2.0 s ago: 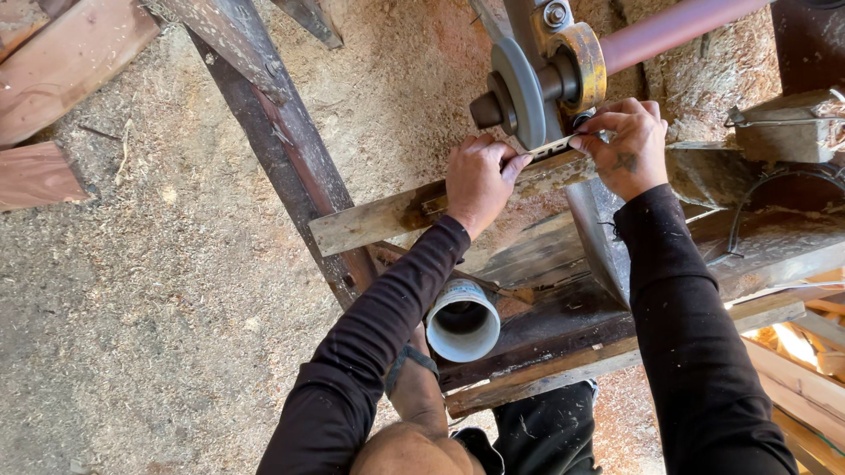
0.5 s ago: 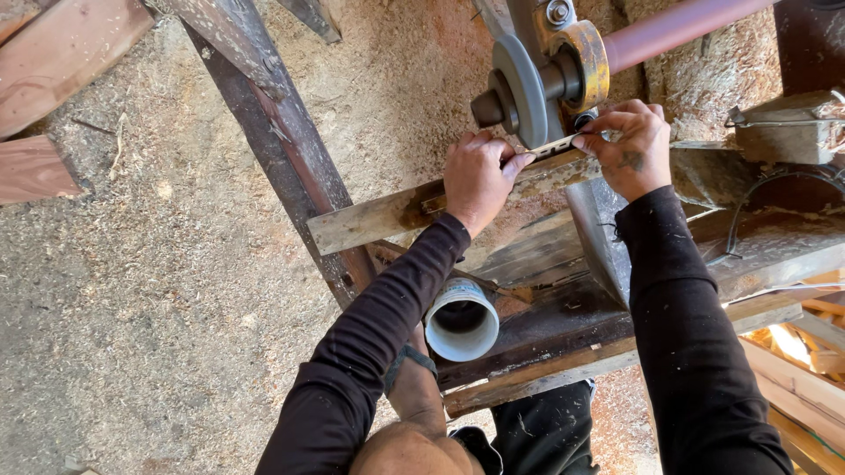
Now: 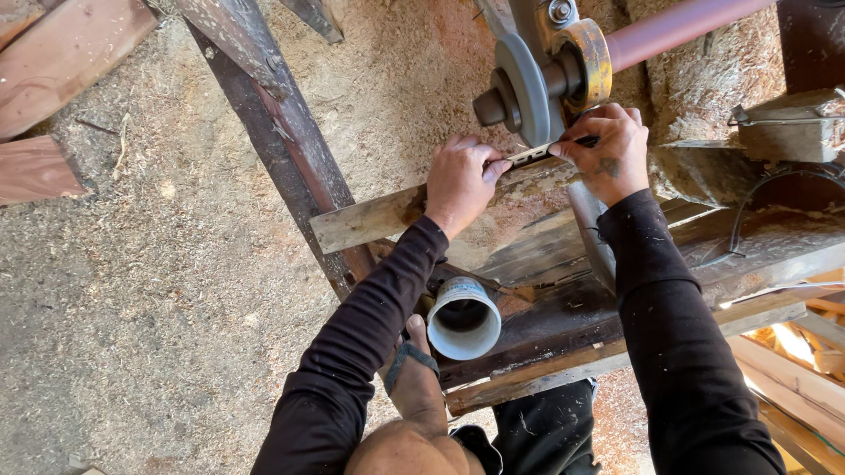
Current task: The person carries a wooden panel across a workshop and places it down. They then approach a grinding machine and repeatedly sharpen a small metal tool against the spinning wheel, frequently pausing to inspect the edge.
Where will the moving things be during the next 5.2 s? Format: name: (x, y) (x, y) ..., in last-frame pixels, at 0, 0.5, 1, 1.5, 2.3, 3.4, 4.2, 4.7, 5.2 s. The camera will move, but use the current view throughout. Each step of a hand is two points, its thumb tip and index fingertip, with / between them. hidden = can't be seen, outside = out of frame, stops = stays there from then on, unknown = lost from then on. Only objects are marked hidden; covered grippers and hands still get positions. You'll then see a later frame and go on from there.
small slotted metal blade: (529, 156) (548, 149) (549, 149) (526, 157) (550, 147) (554, 147) (531, 154) (547, 149) (544, 259)
left hand: (507, 166)/(495, 167) (527, 163)/(507, 164) (529, 162)/(511, 160) (504, 167)/(493, 167) (528, 158)/(517, 161) (531, 162)/(508, 164) (511, 164)/(501, 166) (526, 160)/(513, 163) (509, 261)/(509, 254)
right hand: (553, 151)/(567, 136) (567, 145)/(579, 131) (573, 145)/(585, 129) (549, 154)/(565, 138) (569, 142)/(582, 127) (573, 142)/(585, 127) (553, 151)/(567, 133) (567, 141)/(578, 127) (573, 274)/(575, 252)

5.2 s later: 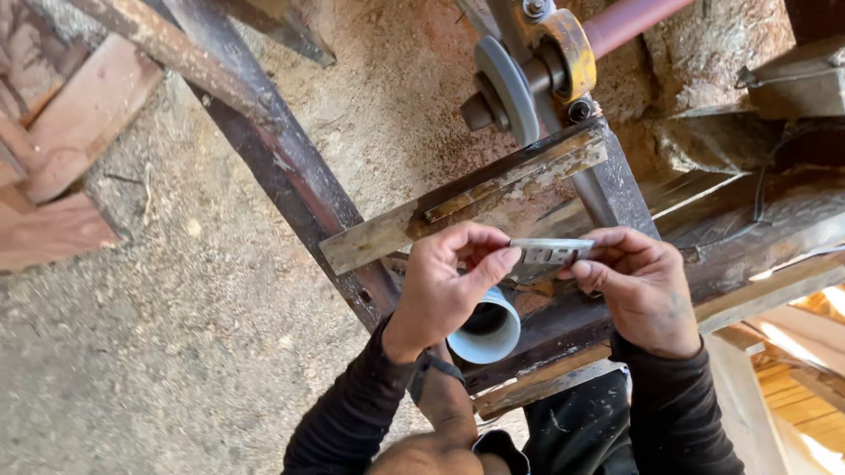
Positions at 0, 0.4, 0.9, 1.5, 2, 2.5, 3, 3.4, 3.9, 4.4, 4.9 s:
small slotted metal blade: (551, 252) (543, 265) (544, 265) (534, 265) (497, 333) (502, 323) (507, 312) (511, 303) (534, 298) (539, 158) (532, 142)
left hand: (512, 260)/(512, 251) (531, 297)/(524, 277) (543, 300)/(535, 276) (507, 266)/(501, 251) (497, 336)/(491, 349) (492, 325)/(490, 328) (492, 331)/(486, 334) (508, 309)/(503, 320) (500, 299)/(500, 284) (515, 174)/(507, 171) (509, 156)/(500, 154)
right hand: (584, 263)/(584, 240) (563, 267)/(555, 245) (554, 264)/(545, 243) (565, 270)/(564, 257) (515, 353)/(509, 348) (512, 373)/(502, 368) (521, 368)/(514, 363) (520, 335)/(513, 327) (562, 293)/(564, 287) (578, 152)/(574, 138) (564, 130)/(567, 118)

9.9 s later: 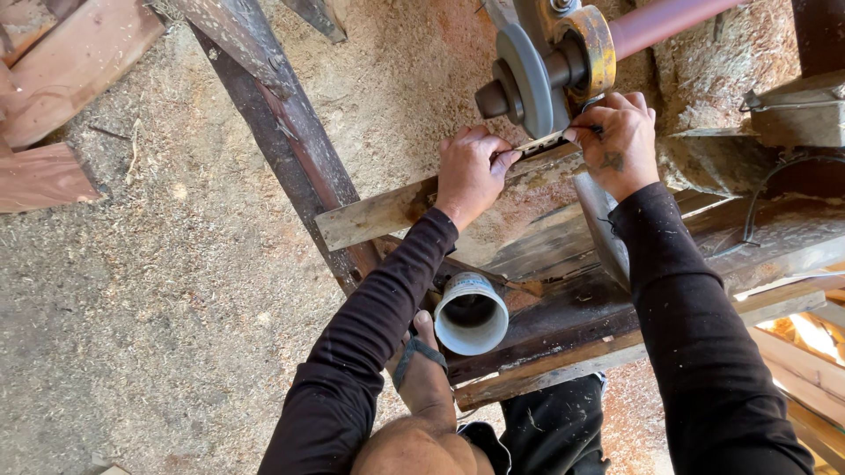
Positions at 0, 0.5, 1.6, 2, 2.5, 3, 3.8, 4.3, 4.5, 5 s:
small slotted metal blade: (541, 144) (553, 140) (534, 148) (555, 139) (545, 145) (527, 152) (561, 138) (545, 146) (536, 150) (530, 153)
left hand: (520, 154)/(508, 156) (531, 152)/(519, 156) (510, 159)/(500, 162) (532, 154)/(515, 157) (523, 155)/(514, 155) (504, 163)/(494, 164) (536, 154)/(512, 156) (522, 157)/(511, 157) (514, 160)/(503, 160) (504, 163)/(493, 165)
right hand: (568, 134)/(575, 127) (579, 129)/(585, 124) (558, 140)/(573, 126) (582, 130)/(586, 122) (573, 135)/(579, 128) (552, 145)/(574, 127) (588, 124)/(592, 122) (571, 135)/(576, 130) (563, 140)/(578, 129) (589, 138)/(598, 131)

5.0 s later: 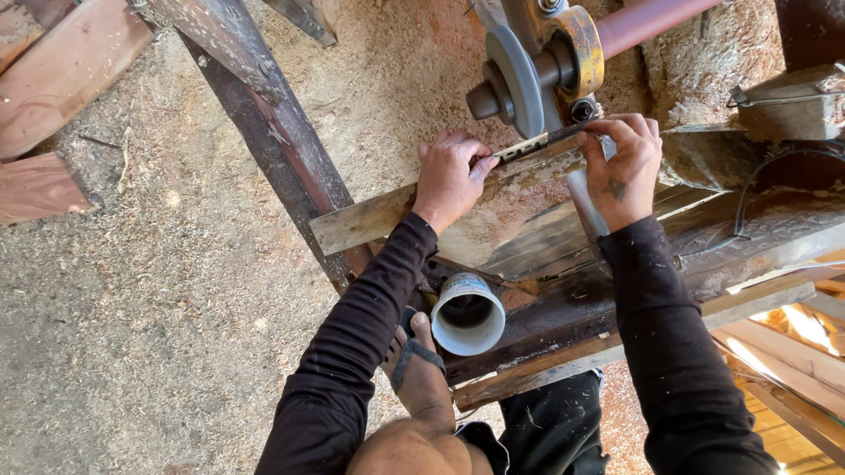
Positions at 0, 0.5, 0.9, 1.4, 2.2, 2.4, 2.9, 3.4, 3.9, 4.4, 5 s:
small slotted metal blade: (522, 149) (498, 249) (479, 326) hidden hidden hidden hidden (489, 288) (508, 290) (515, 283) (518, 280)
left hand: (496, 160)/(486, 162) (476, 274)/(473, 262) (482, 306)/(483, 300) (485, 322)/(483, 325) (488, 315)/(488, 317) (489, 316)/(488, 316) (486, 323)/(485, 323) (480, 289)/(477, 285) (479, 299)/(477, 285) (481, 289)/(480, 276) (484, 287)/(480, 272)
right hand: (579, 133)/(588, 126) (619, 271)/(623, 269) (584, 311)/(588, 305) (586, 311)/(589, 305) (586, 302)/(588, 297) (587, 302)/(589, 298) (586, 305)/(592, 297) (506, 324)/(503, 297) (533, 311)/(532, 295) (547, 299)/(554, 286) (547, 294)/(553, 280)

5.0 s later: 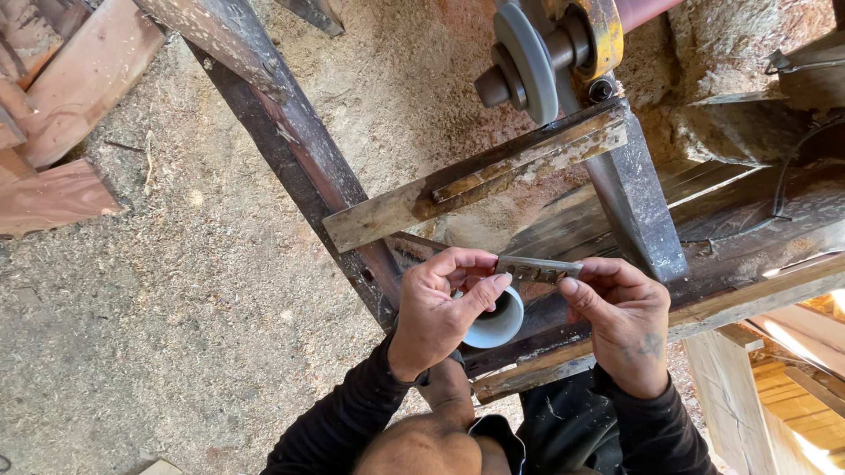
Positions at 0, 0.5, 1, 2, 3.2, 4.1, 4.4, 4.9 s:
small slotted metal blade: (537, 270) (549, 270) (553, 263) (562, 234) (552, 131) (569, 123) (556, 132) (541, 139)
left hand: (502, 280)/(498, 264) (545, 298)/(534, 277) (543, 290)/(535, 278) (521, 246)/(524, 237) (532, 144)/(517, 147) (545, 138)/(533, 142) (533, 144)/(522, 145) (512, 153)/(502, 157)
right hand: (569, 284)/(575, 268) (563, 270)/(560, 248) (566, 263)/(565, 244) (595, 228)/(600, 219) (578, 121)/(587, 110) (596, 115)/(604, 99) (580, 123)/(592, 106) (578, 131)/(585, 114)

